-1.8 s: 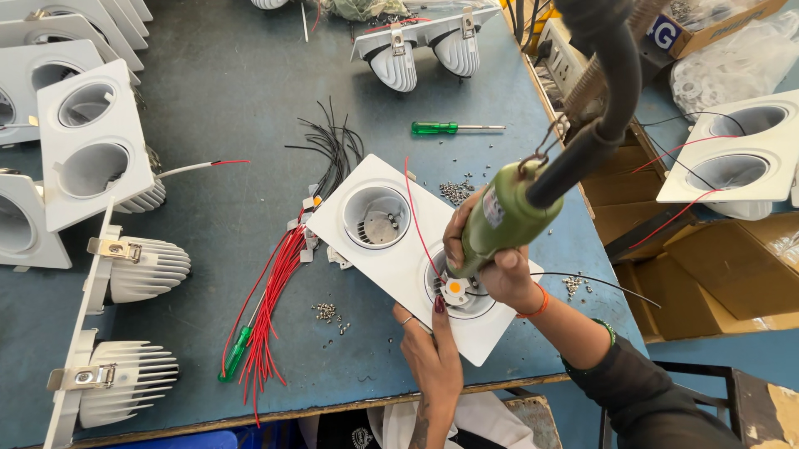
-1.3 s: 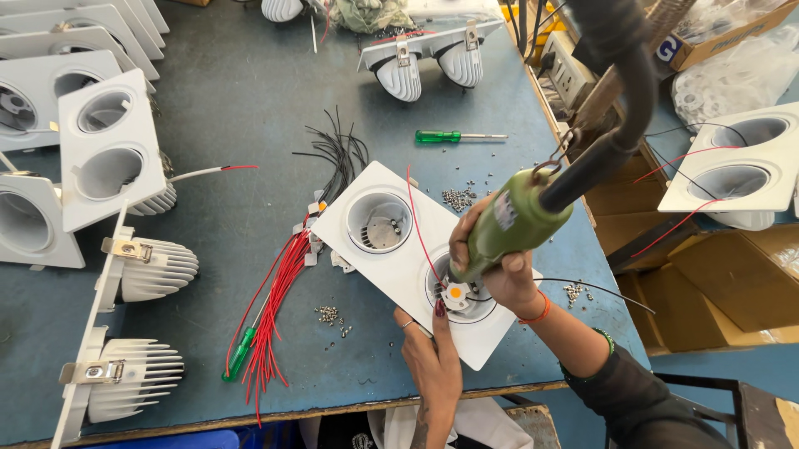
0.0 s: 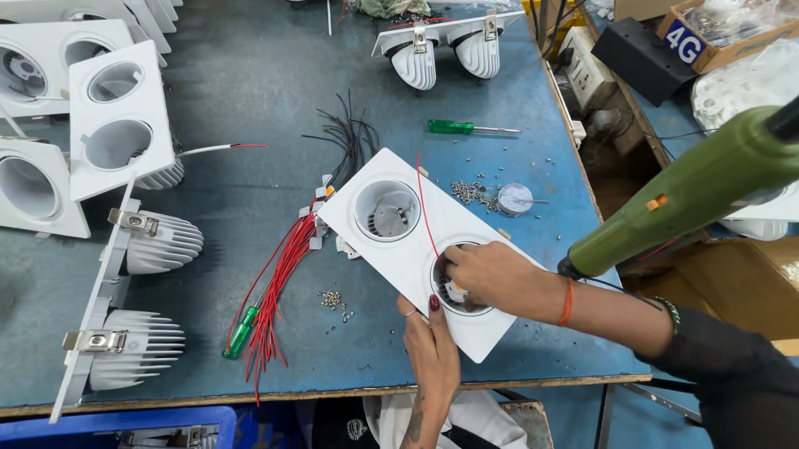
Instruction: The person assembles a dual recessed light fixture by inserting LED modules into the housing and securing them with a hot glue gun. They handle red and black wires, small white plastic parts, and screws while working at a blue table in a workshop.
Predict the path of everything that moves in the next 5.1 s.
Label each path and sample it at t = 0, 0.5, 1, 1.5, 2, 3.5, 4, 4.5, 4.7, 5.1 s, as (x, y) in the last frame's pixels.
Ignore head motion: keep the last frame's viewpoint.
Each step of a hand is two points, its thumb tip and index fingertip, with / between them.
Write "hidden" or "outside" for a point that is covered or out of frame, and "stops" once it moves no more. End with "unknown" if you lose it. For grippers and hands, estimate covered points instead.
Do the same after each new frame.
green electric screwdriver: (680, 193) (680, 193) (680, 193) (680, 193) (680, 193) (618, 211) (564, 217) (533, 204) (530, 208) (528, 209)
left hand: (433, 299)/(415, 286) (433, 300)/(418, 286) (437, 302)/(420, 291) (437, 302)/(419, 290) (434, 300)/(418, 285) (435, 304)/(425, 296) (436, 301)/(431, 302) (439, 300)/(413, 290) stops
right hand: (473, 304)/(463, 278) (470, 304)/(468, 280) (478, 305)/(473, 280) (475, 305)/(464, 277) (476, 304)/(466, 275) (620, 249)/(537, 235) (566, 258)/(506, 228) (538, 239)/(486, 211) (540, 244)/(486, 215) (539, 252)/(485, 221)

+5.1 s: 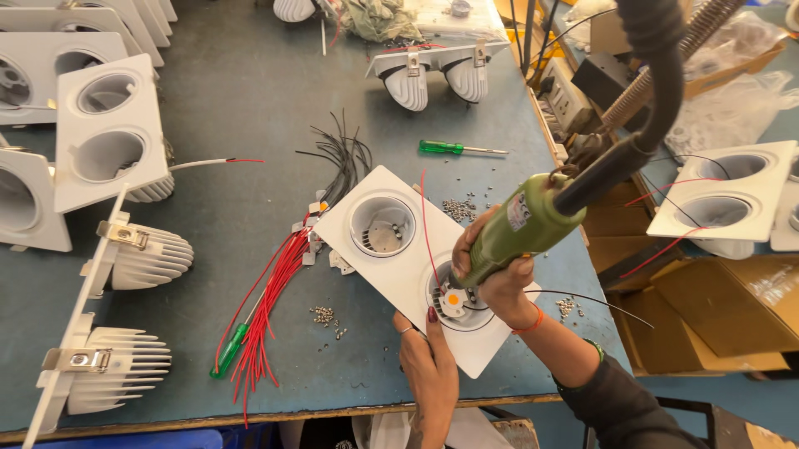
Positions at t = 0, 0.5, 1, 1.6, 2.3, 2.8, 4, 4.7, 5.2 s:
green electric screwdriver: (518, 227) (534, 229) (567, 237) (552, 263) (600, 240) (675, 228) (695, 149) (687, 145) (674, 123)
white dual light housing: (422, 271) (422, 271) (419, 269) (418, 267) (419, 268) (419, 269) (465, 281) stops
LED chip with red and black wires: (453, 299) (453, 301) (449, 300) (451, 297) (452, 298) (436, 321) stops
left hand: (433, 316)/(406, 305) (433, 320)/(402, 308) (429, 316)/(401, 304) (430, 317)/(398, 304) (429, 318)/(396, 305) (426, 314)/(400, 299) (535, 271)/(521, 248) (519, 255)/(525, 253) (615, 250)/(622, 240)
right hand: (531, 268)/(477, 237) (550, 268)/(488, 236) (589, 274)/(505, 252) (567, 304)/(494, 271) (636, 291)/(531, 255) (773, 275)/(609, 246) (751, 198)/(621, 171) (759, 188)/(628, 160) (712, 207)/(663, 168)

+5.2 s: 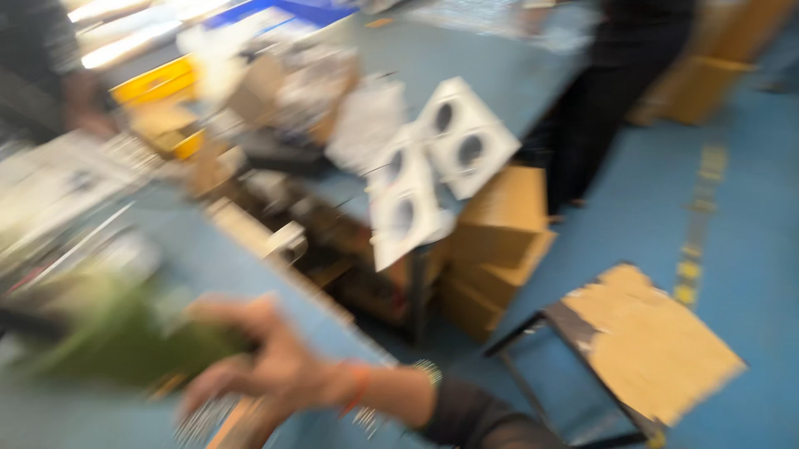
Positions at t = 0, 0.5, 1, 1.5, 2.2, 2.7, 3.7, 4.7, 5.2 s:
green electric screwdriver: (125, 343) (160, 318) (264, 251) (221, 276) (238, 256) (219, 272) (254, 367) stops
left hand: (351, 312)/(352, 296) (359, 302)/(359, 278) (283, 373)/(291, 354) (259, 419)/(263, 416) (330, 365)/(325, 370) (266, 415)/(261, 413) outside outside outside
right hand: (225, 380)/(190, 351) (267, 369)/(230, 336) (255, 320)/(211, 307) (184, 358)/(167, 345) (205, 339)/(182, 327) (187, 375)/(168, 350) outside outside outside

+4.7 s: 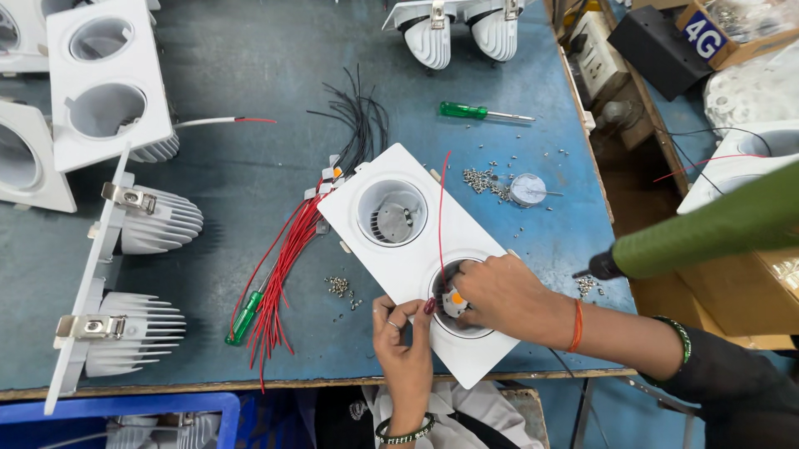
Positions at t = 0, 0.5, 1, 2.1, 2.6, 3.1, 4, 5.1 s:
LED chip with red and black wires: (457, 298) (451, 293) (452, 293) (460, 292) (458, 296) (454, 299) (449, 286) (447, 283)
white plastic LED holder: (456, 302) (456, 302) (460, 294) (528, 234) (626, 272) (456, 300) stops
right hand: (463, 325)/(471, 293) (466, 318)/(467, 288) (474, 316)/(457, 269) (552, 229)/(518, 236) (619, 291)/(639, 258) (472, 332)/(467, 280) (463, 311)/(464, 283) (460, 314)/(460, 279)

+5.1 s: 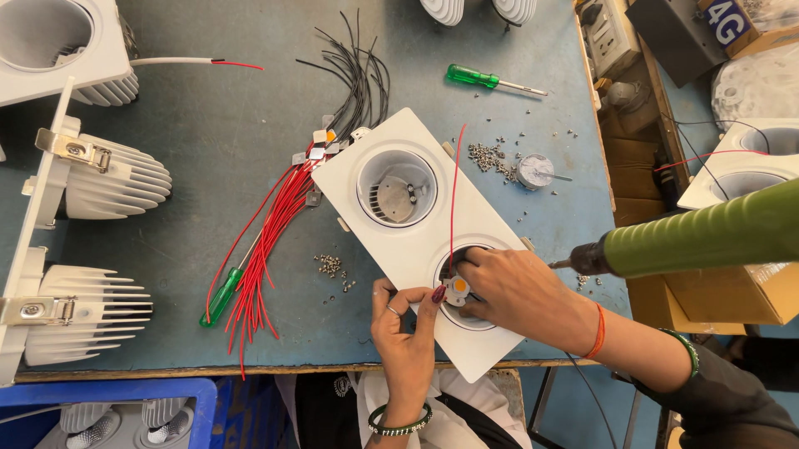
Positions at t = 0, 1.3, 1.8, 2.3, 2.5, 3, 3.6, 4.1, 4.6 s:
left hand: (441, 292)/(436, 296) (440, 294)/(435, 298) (440, 299)/(438, 297) (443, 298)/(441, 296) (444, 299)/(440, 296) (446, 300)/(442, 299) (445, 300)/(441, 297) (439, 299)/(443, 297) (419, 297)/(443, 298)
right hand: (463, 313)/(465, 275) (470, 310)/(464, 273) (490, 318)/(491, 297) (459, 316)/(465, 281) (461, 312)/(465, 281) (460, 310)/(465, 279) (461, 311)/(461, 277) (455, 312)/(454, 284) (451, 314)/(443, 302)

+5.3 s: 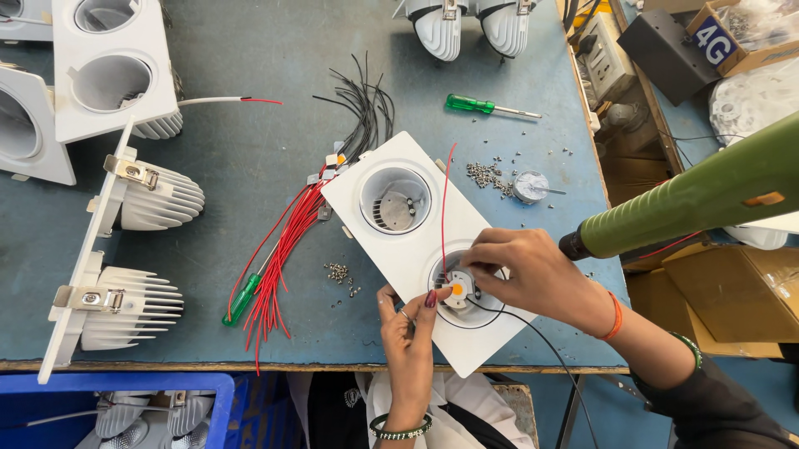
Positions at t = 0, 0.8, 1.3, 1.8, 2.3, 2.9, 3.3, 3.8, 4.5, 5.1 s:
white dual light housing: (432, 252) (429, 250) (430, 251) (430, 251) (431, 251) (431, 252) (432, 251) (433, 252) (442, 260) (466, 252)
left hand: (431, 296)/(449, 292) (433, 297)/(446, 293) (427, 294)/(447, 295) (426, 294)/(446, 297) (427, 295)/(446, 297) (426, 294)/(446, 296) (426, 295)/(446, 295) (428, 296)/(444, 294) (446, 312)/(450, 304) (477, 326)/(480, 314)
right hand: (473, 276)/(465, 266) (468, 282)/(451, 268) (467, 284)/(453, 270) (477, 284)/(461, 277) (472, 281)/(462, 276) (468, 280)/(463, 274) (468, 280)/(463, 272) (463, 280)/(463, 274) (486, 292)/(463, 288) (498, 299)/(479, 288)

